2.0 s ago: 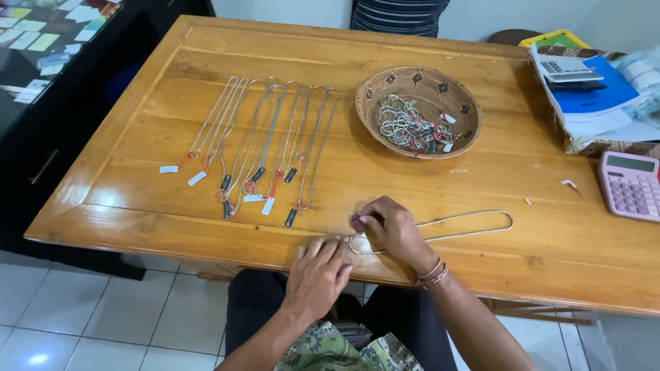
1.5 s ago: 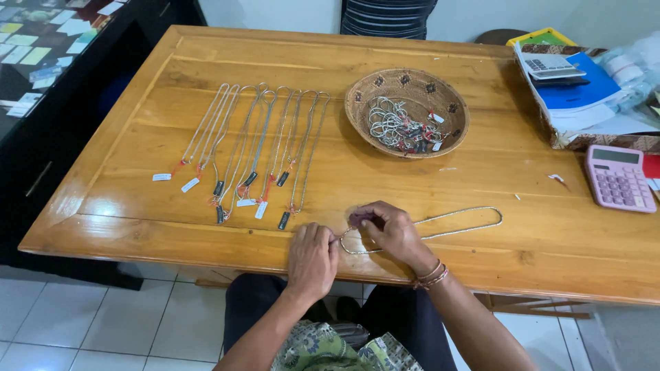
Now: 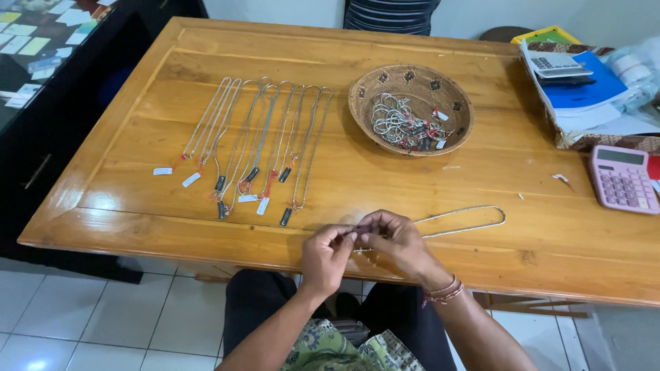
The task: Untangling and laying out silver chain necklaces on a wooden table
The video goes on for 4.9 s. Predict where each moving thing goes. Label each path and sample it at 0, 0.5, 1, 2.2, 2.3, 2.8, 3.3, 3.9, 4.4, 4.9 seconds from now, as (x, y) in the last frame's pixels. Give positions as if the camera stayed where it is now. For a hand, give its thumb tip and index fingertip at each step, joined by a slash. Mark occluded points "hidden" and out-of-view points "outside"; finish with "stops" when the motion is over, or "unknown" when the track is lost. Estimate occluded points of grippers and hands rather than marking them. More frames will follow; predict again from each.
small maroon polishing cloth: (362, 230) (356, 235) (364, 232) (351, 229) (348, 237) (358, 222) (382, 211) (350, 240) (368, 232) (395, 225)
left hand: (351, 234)/(354, 229) (349, 234)/(353, 234) (358, 249)/(359, 249) (366, 275)/(348, 243) (366, 278)/(349, 242) (365, 275)/(349, 237) (344, 244)/(339, 248) (344, 245)/(338, 246) (341, 243)/(337, 245) (338, 244)/(334, 246)
right hand: (357, 240)/(356, 229) (358, 241)/(360, 230) (369, 233)/(370, 233) (353, 223)/(353, 229) (348, 231)/(345, 232) (358, 216)/(355, 220) (382, 212)/(380, 208) (346, 237)/(345, 236) (370, 228)/(370, 239) (390, 226)/(387, 222)

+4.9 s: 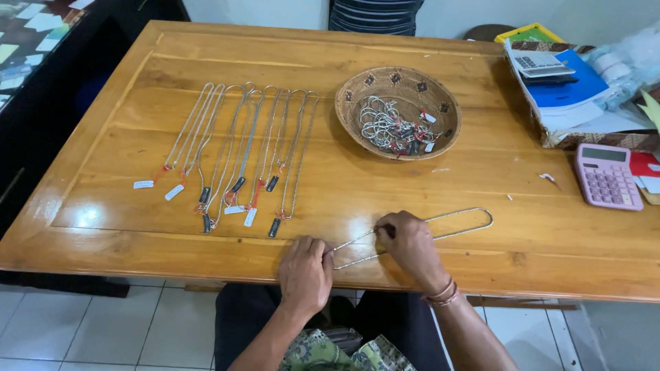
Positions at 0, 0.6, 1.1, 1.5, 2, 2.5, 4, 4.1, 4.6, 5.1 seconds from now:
small maroon polishing cloth: (386, 231) (381, 234) (391, 238) (370, 242) (405, 235) (454, 226) (379, 245) (363, 250) (357, 251) (372, 246)
left hand: (329, 252)/(325, 255) (336, 247)/(332, 249) (333, 249)/(329, 251) (331, 248)/(327, 251) (329, 248)/(326, 251) (331, 240)/(327, 242) (333, 263)/(339, 248) (332, 263)/(338, 247) (328, 264)/(337, 250) (331, 262)/(335, 253)
right hand: (381, 232)/(378, 228) (377, 236)/(377, 235) (388, 237)/(383, 234) (368, 244)/(364, 242) (401, 235)/(394, 231) (443, 226)/(441, 222) (374, 242)/(373, 238) (354, 247)/(353, 243) (353, 250)/(351, 248) (369, 246)/(370, 245)

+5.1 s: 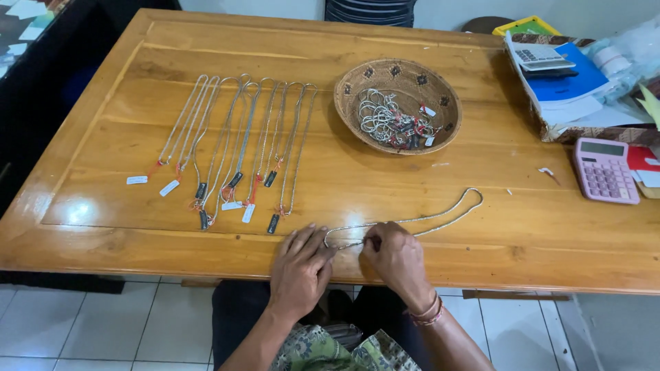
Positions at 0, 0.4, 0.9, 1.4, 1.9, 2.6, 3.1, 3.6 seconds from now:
small maroon polishing cloth: (373, 242) (392, 239) (376, 246) (395, 246) (413, 244) (432, 242) (427, 226) (448, 214)
left hand: (333, 258)/(336, 249) (331, 260)/(331, 252) (344, 254)/(337, 256) (338, 264)/(337, 266) (336, 265)/(338, 267) (332, 266)/(331, 270) (343, 245)/(342, 234) (354, 234)/(352, 230)
right hand: (370, 242)/(371, 240) (386, 241)/(381, 236) (372, 247)/(368, 243) (389, 249)/(384, 241) (409, 245)/(402, 239) (424, 243)/(419, 237) (417, 227)/(416, 219) (442, 216)/(437, 211)

